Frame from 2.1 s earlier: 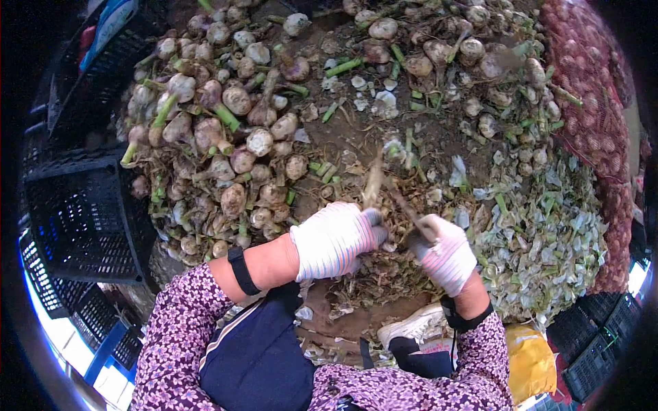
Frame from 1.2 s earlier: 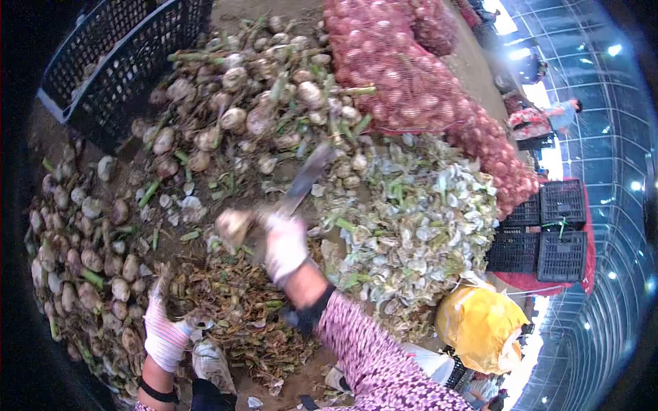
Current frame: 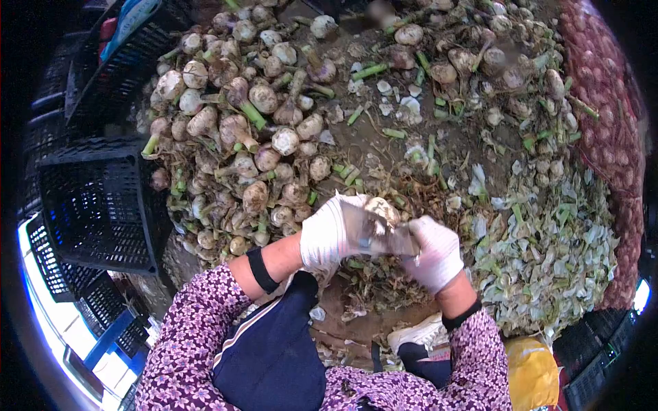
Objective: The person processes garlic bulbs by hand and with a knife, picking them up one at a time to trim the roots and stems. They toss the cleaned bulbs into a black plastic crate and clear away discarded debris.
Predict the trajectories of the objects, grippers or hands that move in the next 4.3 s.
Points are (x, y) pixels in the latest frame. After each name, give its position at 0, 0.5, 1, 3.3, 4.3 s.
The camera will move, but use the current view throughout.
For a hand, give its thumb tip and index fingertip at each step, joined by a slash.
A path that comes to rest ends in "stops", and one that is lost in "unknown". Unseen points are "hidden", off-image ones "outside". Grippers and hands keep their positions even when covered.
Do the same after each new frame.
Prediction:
metal cleaver: (375, 232) (421, 213) (521, 115) (381, 240) (487, 194)
garlic bulb: (380, 212) (390, 217) (170, 89) stops
garlic bulb: hidden hidden hidden (394, 212) (239, 103)
left hand: (384, 254)/(382, 225) (374, 264)/(388, 248) (194, 130)/(171, 101) (395, 248)/(396, 216) (245, 142)/(253, 103)
right hand: (407, 239)/(410, 229) (429, 246)/(432, 232) (509, 119)/(519, 120) (426, 251)/(426, 238) (477, 205)/(485, 198)

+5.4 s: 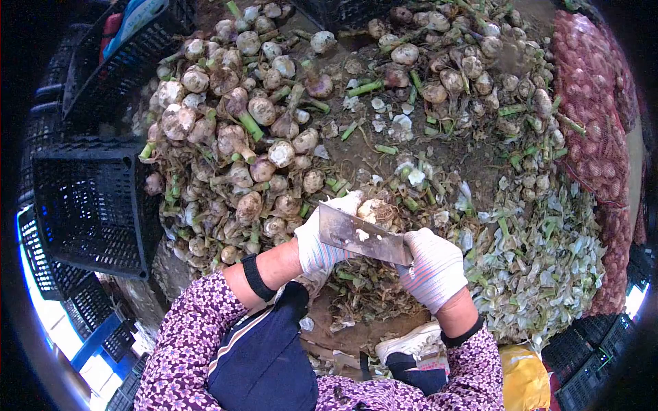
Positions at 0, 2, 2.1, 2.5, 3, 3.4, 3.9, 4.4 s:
metal cleaver: (360, 236) (361, 230) (377, 240) (365, 241) (423, 220) (419, 236) (469, 133) (371, 239)
garlic bulb: hidden (375, 202) (371, 203) (379, 220) (379, 274) (384, 231) (160, 141) (160, 141)
purple garlic bulb: hidden (490, 140) (490, 140) (490, 140) (490, 140) (490, 140) (490, 140) (367, 204)
left hand: (371, 237)/(371, 210) (384, 224)/(393, 202) (374, 224)/(384, 213) (378, 256)/(383, 210) (383, 299)/(391, 255) (369, 273)/(392, 260) (254, 153)/(250, 139) (363, 212)/(379, 205)
right hand: (404, 257)/(405, 244) (366, 259)/(376, 242) (386, 260)/(394, 243) (402, 269)/(404, 253) (433, 242)/(434, 232) (412, 254)/(415, 244) (462, 162)/(475, 161) (372, 255)/(383, 240)

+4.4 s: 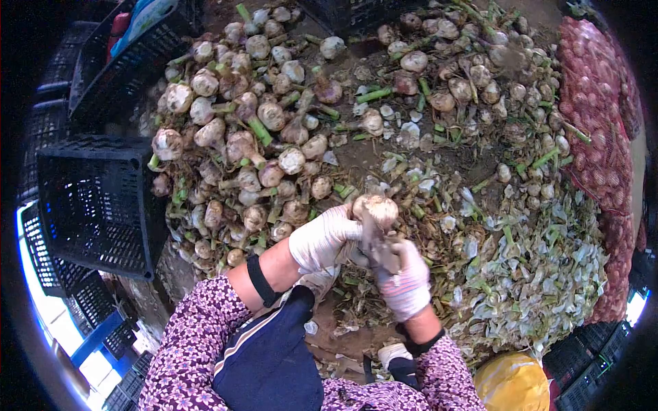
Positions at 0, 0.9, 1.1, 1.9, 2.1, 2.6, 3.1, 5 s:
metal cleaver: (378, 247) (378, 268) (430, 241) (518, 169) (508, 142) (378, 232) (369, 254) (359, 231)
purple garlic bulb: (375, 212) (376, 242) (391, 288) (188, 127) stops
garlic bulb: hidden hidden hidden hidden hidden (369, 217) (374, 232) (233, 150)
left hand: (372, 221)/(387, 214) (379, 276)/(389, 258) (384, 319)/(394, 277) (198, 150)/(178, 102) (291, 186)/(288, 136) (378, 248)/(376, 226) (371, 267)/(381, 240) (362, 196)/(375, 200)
right hand: (379, 262)/(390, 247) (402, 269)/(404, 258) (443, 266)/(443, 251) (501, 195)/(515, 190) (492, 166)/(500, 165) (399, 253)/(402, 241) (393, 262)/(400, 253) (398, 250)/(401, 238)

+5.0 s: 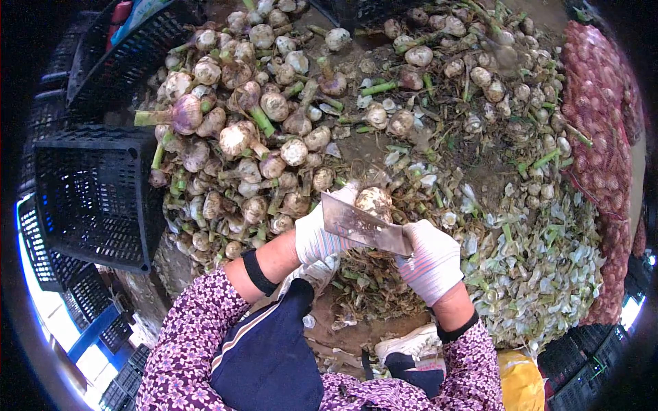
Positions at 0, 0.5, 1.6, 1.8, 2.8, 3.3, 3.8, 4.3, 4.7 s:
metal cleaver: (362, 225) (405, 200) (399, 216) (426, 192) (354, 240) (373, 250) (367, 256) (444, 261) (430, 247)
garlic bulb: (373, 203) (382, 264) (380, 228) (228, 125) hidden hidden hidden hidden hidden
garlic bulb: (401, 123) (401, 123) (401, 123) (401, 123) (375, 216) (379, 230) (379, 239) (384, 250) (316, 167)
left hand: (367, 190)/(380, 194) (381, 281)/(391, 240) (361, 263)/(378, 256) (259, 184)/(259, 149) (373, 250)/(382, 210) (379, 271)/(390, 238) (376, 259)/(387, 246) (366, 289)/(394, 266) (320, 219)/(330, 199)
right hand: (400, 244)/(404, 233) (427, 231)/(427, 218) (416, 250)/(419, 240) (425, 215)/(430, 202) (399, 261)/(402, 251) (399, 255)/(402, 244) (406, 272)/(409, 258) (440, 267)/(444, 255) (428, 249)/(434, 241)

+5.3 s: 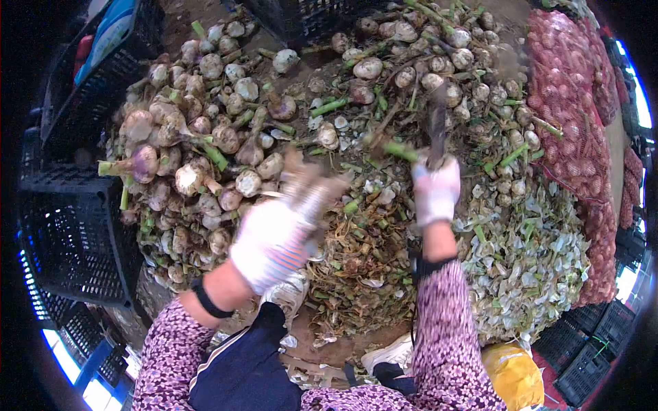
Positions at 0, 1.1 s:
metal cleaver: (438, 125) (331, 263)
garlic bulb: (432, 161) (339, 243)
left hand: (311, 231)/(334, 185) (335, 276)/(345, 252)
right hand: (422, 164)/(435, 160) (364, 268)/(366, 260)

